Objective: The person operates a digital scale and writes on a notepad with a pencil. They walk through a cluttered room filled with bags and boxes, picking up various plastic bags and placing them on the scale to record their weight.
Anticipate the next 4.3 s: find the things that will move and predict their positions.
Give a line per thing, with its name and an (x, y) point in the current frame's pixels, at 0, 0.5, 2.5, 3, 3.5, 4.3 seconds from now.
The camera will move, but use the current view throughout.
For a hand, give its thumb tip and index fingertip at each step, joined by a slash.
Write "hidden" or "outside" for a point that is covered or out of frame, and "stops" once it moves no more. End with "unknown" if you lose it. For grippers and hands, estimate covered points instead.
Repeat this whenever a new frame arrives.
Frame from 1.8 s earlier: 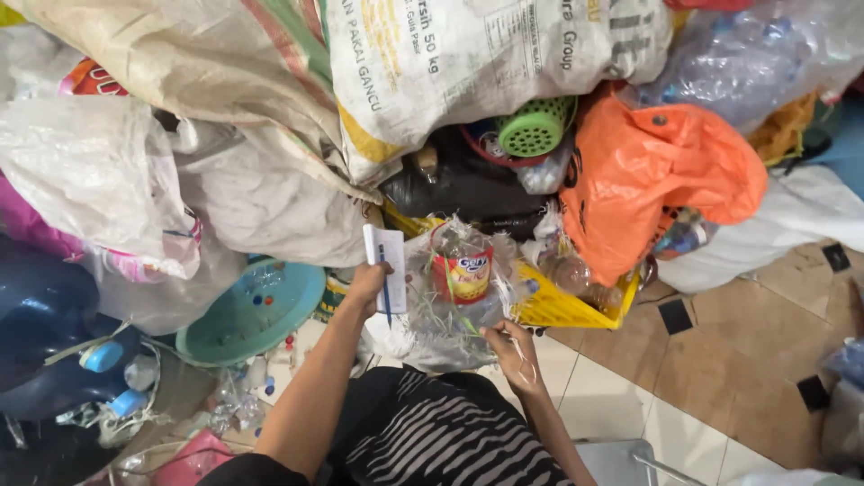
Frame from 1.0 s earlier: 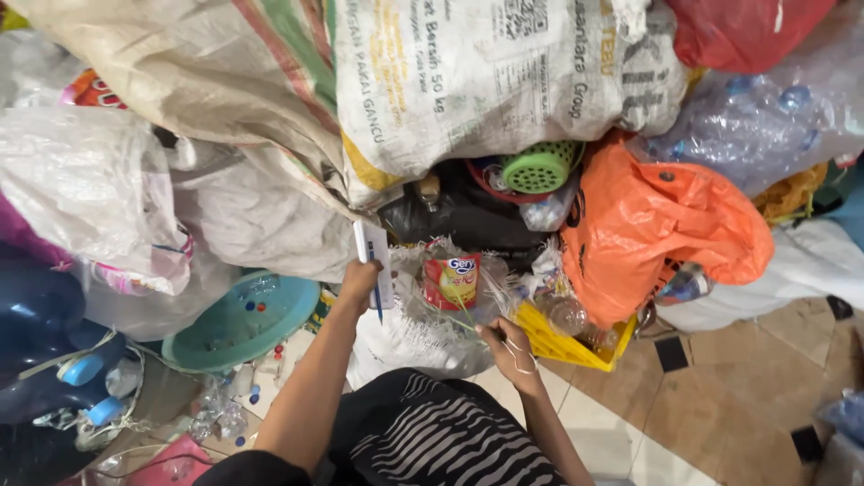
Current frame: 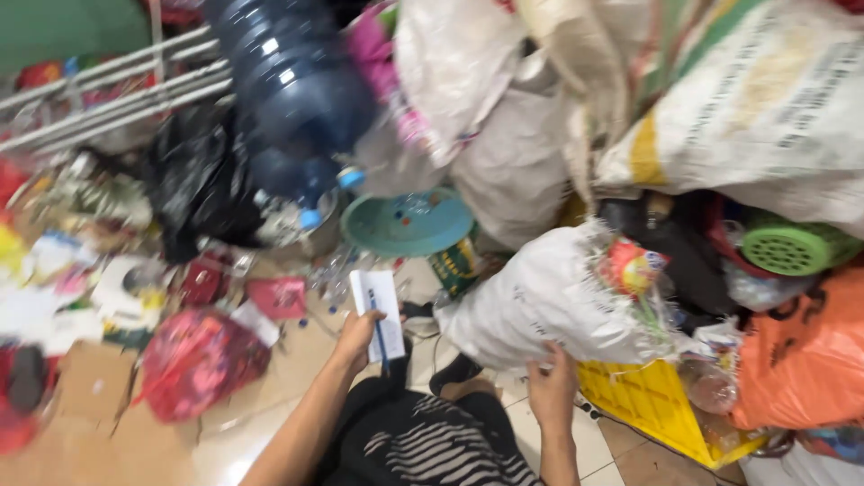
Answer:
white paper notepad: (378, 313) (328, 403) hidden hidden outside outside
blue pencil: (378, 329) (336, 420) hidden hidden outside outside
red plastic bag of bottle caps: (200, 363) (200, 363) (196, 360) (179, 370) outside outside
left hand: (382, 319)/(394, 307) (331, 408)/(343, 381) unknown
right hand: (531, 364)/(549, 347) (424, 408)/(423, 386) (200, 384)/(200, 357) (185, 364)/(190, 363) outside outside

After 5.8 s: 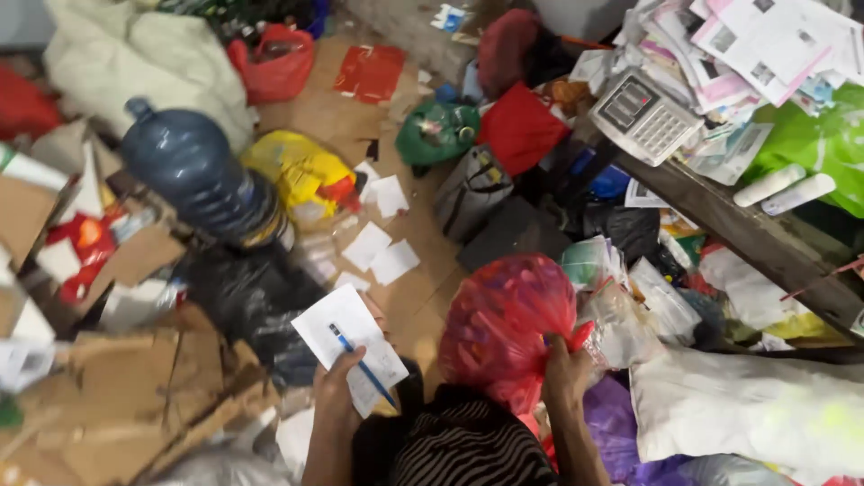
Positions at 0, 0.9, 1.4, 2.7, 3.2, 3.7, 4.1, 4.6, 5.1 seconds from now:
white paper notepad: (350, 347) (404, 98) (404, 105) (449, 81) (448, 71) (504, 42) (578, 74) (612, 130) (629, 132)
blue pencil: (362, 364) (405, 113) (410, 118) (445, 92) (442, 79) (549, 140) (624, 175) (638, 189) (686, 203)
red plastic bag of bottle caps: (509, 328) (527, 209) (524, 215) (525, 138) stops
left hand: (362, 352)/(361, 327) (411, 100)/(427, 101) (416, 105)/(421, 112) (453, 80)/(471, 89) (450, 68)/(472, 81) (493, 11)/(527, 40) (567, 37)/(607, 71) (596, 95)/(621, 121) (599, 100)/(597, 105)
right hand: (551, 337)/(544, 350) (557, 216)/(552, 220) (546, 222)/(543, 229) (454, 140)/(441, 154) (428, 134)/(424, 148) (514, 143)/(512, 142) (599, 137)/(592, 138) (623, 153)/(628, 152) (658, 169)/(659, 166)

